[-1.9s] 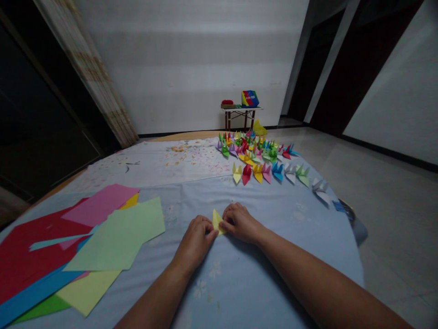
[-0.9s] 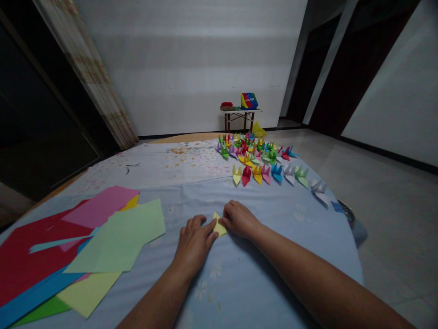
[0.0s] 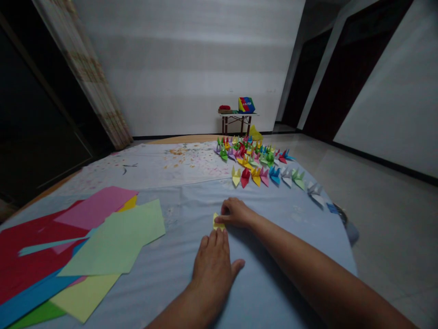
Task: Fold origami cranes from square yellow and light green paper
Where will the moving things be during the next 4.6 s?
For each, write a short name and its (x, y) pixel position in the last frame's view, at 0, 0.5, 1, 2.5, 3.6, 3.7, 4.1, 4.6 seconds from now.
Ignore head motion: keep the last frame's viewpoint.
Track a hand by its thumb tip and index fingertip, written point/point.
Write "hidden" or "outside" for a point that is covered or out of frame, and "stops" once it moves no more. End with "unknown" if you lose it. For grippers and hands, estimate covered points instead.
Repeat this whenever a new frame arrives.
yellow origami crane: (218, 224) (218, 226) (217, 223) (221, 210) (214, 212) (214, 213) stops
left hand: (240, 260)/(228, 234) (243, 266)/(227, 233) (240, 266)/(227, 235) (217, 215)/(215, 209) (221, 219)/(219, 210) (220, 219)/(220, 210) (220, 221)/(216, 202) (222, 221)/(214, 201)
right hand: (216, 221)/(223, 215) (211, 217)/(221, 212) (217, 221)/(225, 217) (227, 210)/(230, 211) (222, 216)/(221, 215) (219, 225)/(220, 215) (223, 222)/(219, 209) (224, 220)/(218, 208)

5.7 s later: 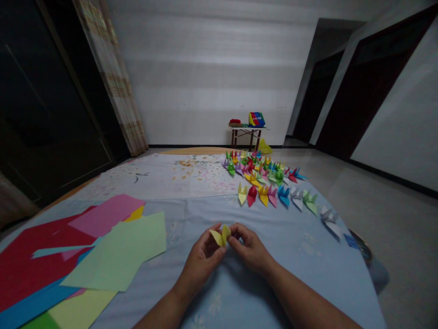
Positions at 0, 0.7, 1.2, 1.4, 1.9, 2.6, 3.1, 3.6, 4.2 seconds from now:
yellow origami crane: (222, 237) (223, 237) (225, 232) (223, 233) (225, 238) (228, 244) (227, 246) stops
left hand: (226, 247)/(222, 225) (222, 240)/(222, 240) (222, 242)/(223, 244) (226, 243)/(223, 242) (225, 241)/(224, 240) (227, 263)/(233, 254) (233, 277)/(233, 257) stops
right hand: (228, 238)/(226, 240) (224, 245)/(225, 242) (224, 242)/(228, 241) (223, 244)/(228, 241) (228, 236)/(229, 236) (231, 248)/(232, 236) (229, 236)/(233, 234) (221, 242)/(232, 236) (225, 231)/(231, 229)

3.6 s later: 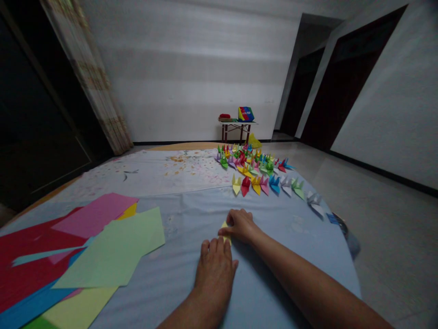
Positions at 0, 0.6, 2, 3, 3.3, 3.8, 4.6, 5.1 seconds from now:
yellow origami crane: (225, 233) (225, 234) (224, 233) (220, 220) (217, 219) (218, 219) (218, 221) (218, 223)
left hand: (232, 260)/(231, 242) (233, 260)/(230, 242) (220, 241)/(217, 235) (223, 230)/(222, 226) (222, 228)/(221, 224) (222, 227)/(221, 224) (220, 226)/(220, 220) (216, 223)/(220, 219)
right hand: (219, 230)/(229, 224) (222, 220)/(228, 218) (226, 230)/(231, 232) (226, 222)/(225, 213) (223, 219)/(221, 213) (223, 221)/(221, 214) (224, 228)/(218, 227) (226, 231)/(218, 231)

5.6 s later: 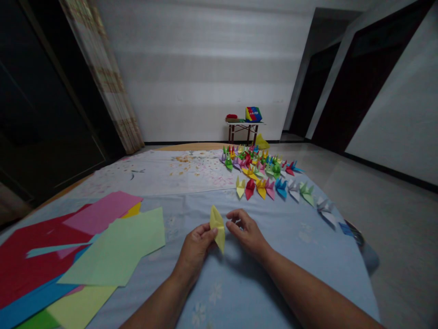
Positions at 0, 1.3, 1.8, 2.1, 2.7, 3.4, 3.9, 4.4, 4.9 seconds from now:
left hand: (218, 229)/(221, 223) (223, 232)/(224, 231) (223, 232)/(225, 231) (220, 228)/(223, 225) (222, 230)/(223, 221) (223, 231)/(225, 225) stops
right hand: (229, 224)/(227, 219) (220, 230)/(227, 233) (223, 230)/(227, 232) (225, 225)/(226, 231) (222, 231)/(219, 231) (227, 226)/(225, 219) (224, 228)/(226, 222) (225, 229)/(228, 226) (225, 231)/(225, 222)

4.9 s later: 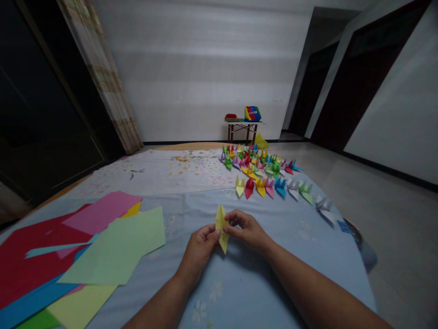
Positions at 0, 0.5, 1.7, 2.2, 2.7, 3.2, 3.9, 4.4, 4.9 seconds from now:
right hand: (224, 229)/(225, 221) (227, 231)/(227, 232) (224, 226)/(226, 228) (225, 229)/(228, 228) (222, 227)/(227, 230) stops

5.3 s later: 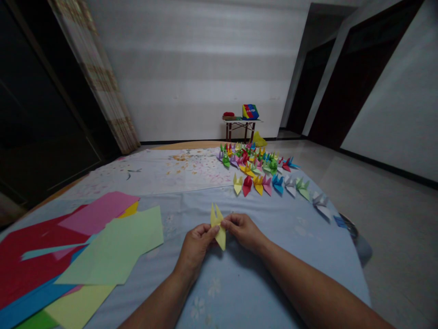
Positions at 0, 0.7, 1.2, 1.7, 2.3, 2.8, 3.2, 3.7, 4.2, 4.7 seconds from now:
yellow origami crane: (218, 226) (218, 226) (218, 228) (217, 227) (217, 232) (220, 238) (219, 239) stops
left hand: (219, 228)/(218, 233) (219, 226)/(220, 233) (220, 229)/(221, 230) (214, 223)/(219, 225) (218, 225)/(221, 227) (221, 230)/(217, 218) (222, 230)/(217, 226) (225, 232)/(222, 229) stops
right hand: (221, 222)/(223, 231) (221, 222)/(222, 231) (220, 224)/(225, 232) (222, 223)/(224, 231) (228, 213)/(223, 216) (228, 220)/(223, 220) (225, 221)/(222, 221) (224, 226)/(221, 222) (224, 227)/(221, 224) (223, 226)/(222, 220)

